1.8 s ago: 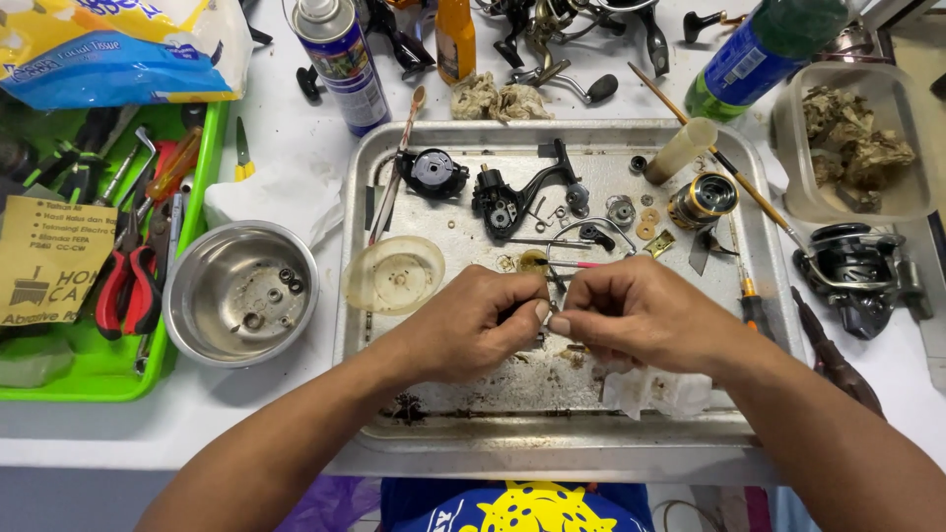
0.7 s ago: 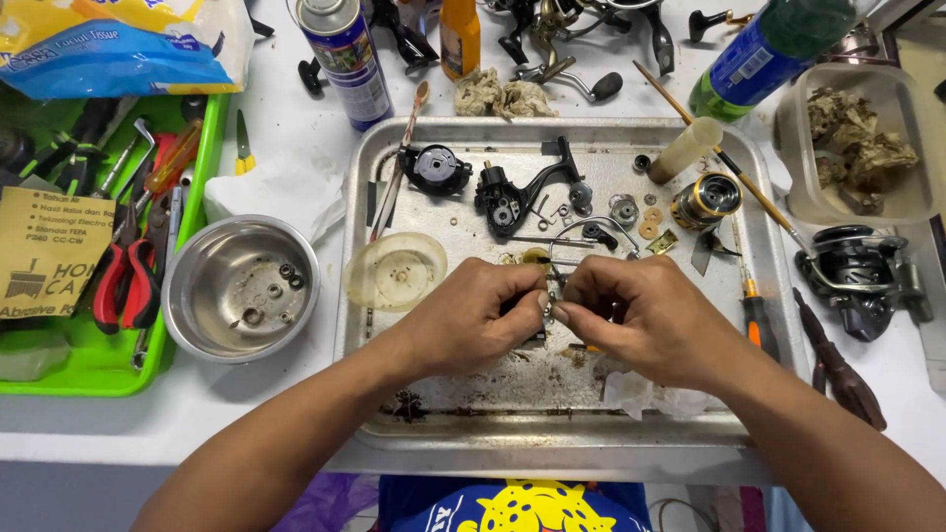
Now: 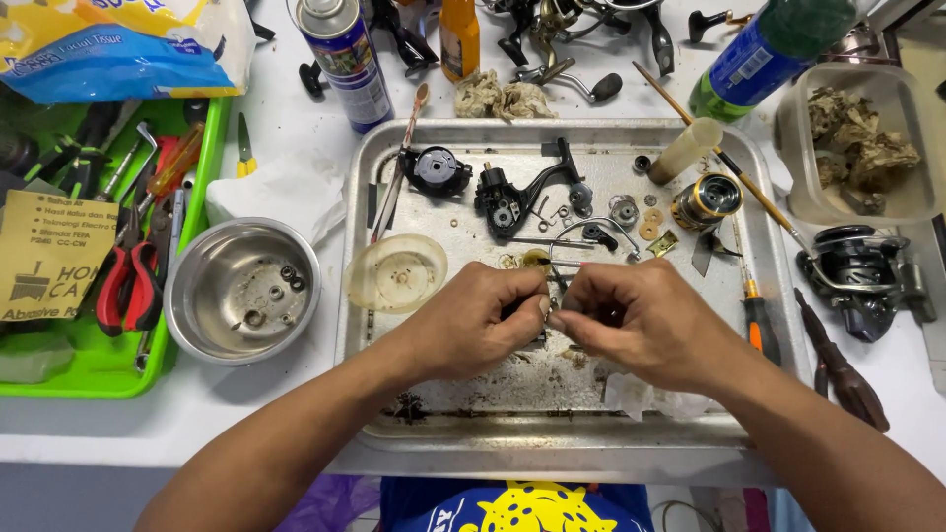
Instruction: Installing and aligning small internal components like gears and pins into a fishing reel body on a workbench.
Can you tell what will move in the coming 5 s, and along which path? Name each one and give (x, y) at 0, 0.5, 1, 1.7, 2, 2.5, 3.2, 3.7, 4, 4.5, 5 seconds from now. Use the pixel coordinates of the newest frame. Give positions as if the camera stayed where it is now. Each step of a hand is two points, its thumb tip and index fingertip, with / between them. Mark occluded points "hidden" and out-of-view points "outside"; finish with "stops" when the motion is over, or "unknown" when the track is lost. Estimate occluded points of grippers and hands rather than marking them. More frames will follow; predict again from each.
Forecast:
right hand: (562, 319)/(571, 328) (558, 319)/(568, 331) (556, 326)/(570, 336) (556, 333)/(569, 343) stops

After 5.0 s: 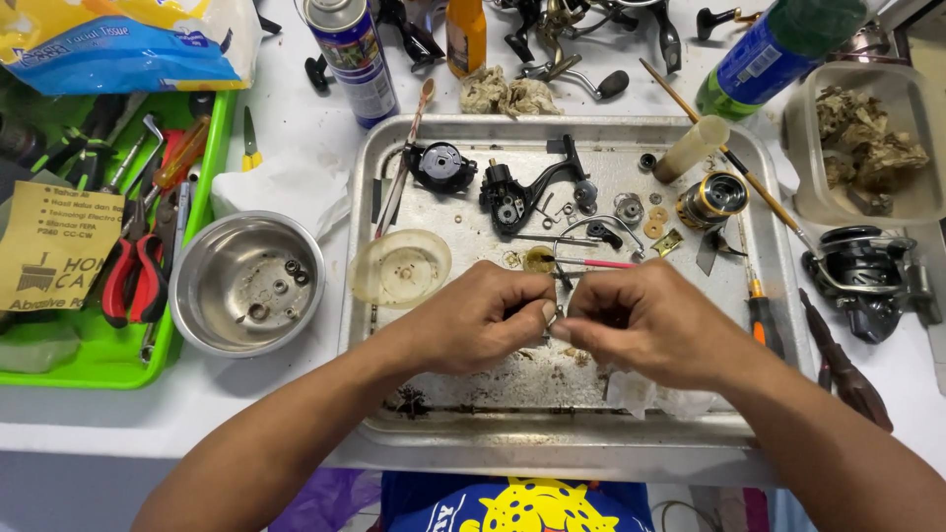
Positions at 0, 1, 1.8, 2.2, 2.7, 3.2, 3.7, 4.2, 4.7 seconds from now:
small silver metal reel part: (554, 318) (554, 318) (554, 317) (553, 313) (558, 290) (548, 279) (547, 292) (553, 313) (554, 314)
left hand: (547, 306)/(535, 338) (548, 307)/(536, 340) (546, 304)/(535, 335) (546, 302)/(535, 332) (558, 306)/(560, 316) (539, 278)/(544, 304) (540, 285)/(535, 313) (550, 308)/(537, 336) (550, 312)/(536, 339)
right hand: (563, 331)/(576, 342) (557, 335)/(575, 349) (577, 306)/(586, 322) (576, 303)/(588, 322) (575, 286)/(570, 304) (571, 294)/(575, 313) (562, 305)/(574, 316) (562, 318)/(564, 320) (563, 323)/(575, 334)

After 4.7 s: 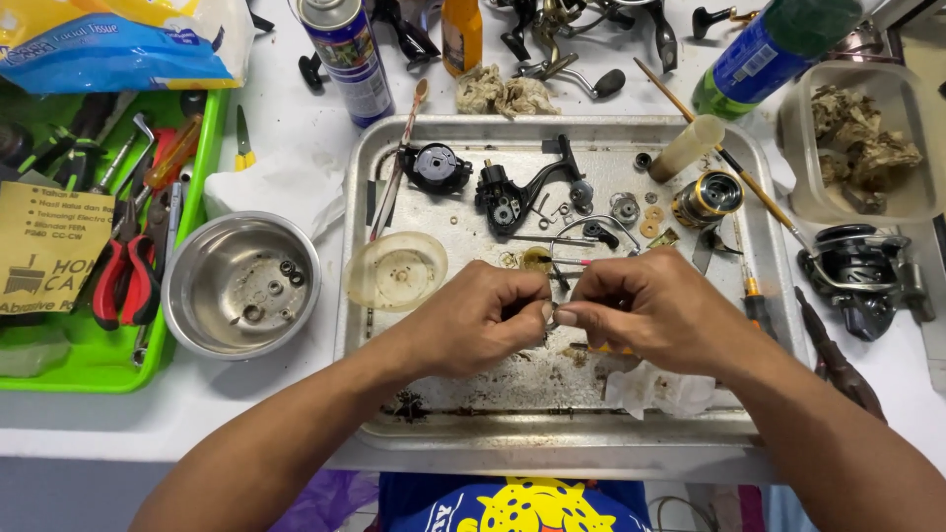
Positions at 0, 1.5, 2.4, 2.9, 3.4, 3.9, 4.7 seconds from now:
small silver metal reel part: (551, 315) (557, 323) (559, 324) (562, 328) (562, 326) (565, 329) (545, 289)
left hand: (547, 313)/(533, 340) (551, 316)/(535, 345) (553, 314)/(538, 344) (552, 318)/(539, 347) (553, 317)/(543, 350) (555, 321)/(544, 353) (537, 283)/(536, 311)
right hand: (561, 325)/(573, 335) (563, 338)/(568, 345) (564, 340)/(573, 348) (562, 342)/(572, 348) (559, 343)/(577, 350) (563, 349)/(583, 359) (575, 298)/(566, 268)

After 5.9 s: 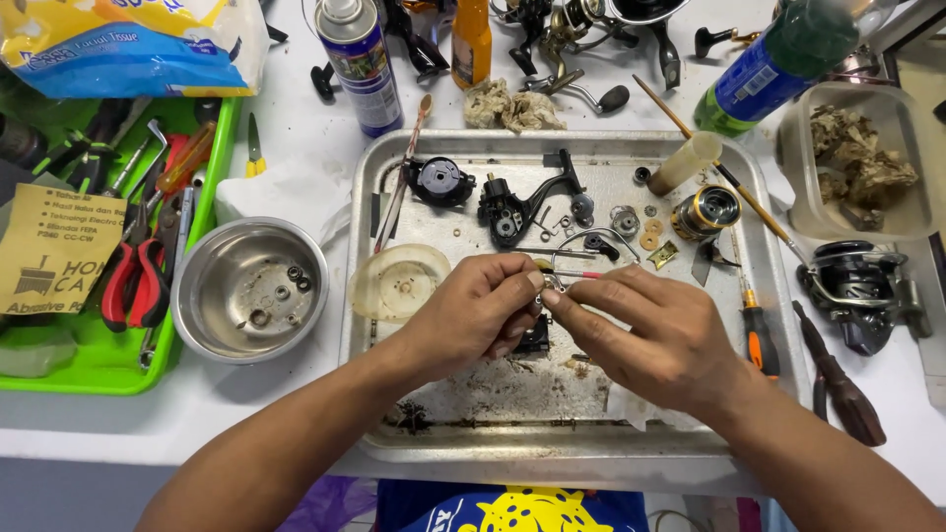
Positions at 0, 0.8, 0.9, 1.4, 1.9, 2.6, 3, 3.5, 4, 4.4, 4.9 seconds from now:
right hand: (564, 306)/(546, 309) (571, 298)/(564, 310) (571, 302)/(563, 314) (570, 299)/(566, 314) (569, 308)/(566, 322) (568, 308)/(558, 316) (566, 307)/(555, 313) (565, 315)/(549, 316) (565, 317)/(552, 322) (572, 312)/(563, 317) (574, 307)/(556, 315)

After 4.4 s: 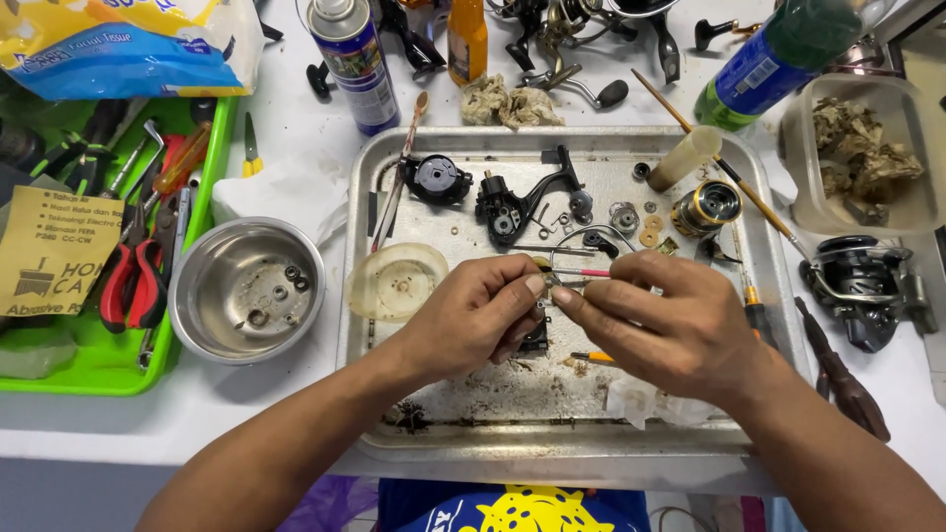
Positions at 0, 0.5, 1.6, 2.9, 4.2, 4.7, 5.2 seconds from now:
left hand: (541, 280)/(544, 315) (541, 282)/(547, 316) (543, 282)/(547, 317) (538, 273)/(548, 311) (550, 310)/(553, 327) (549, 296)/(537, 332) (546, 289)/(543, 324)

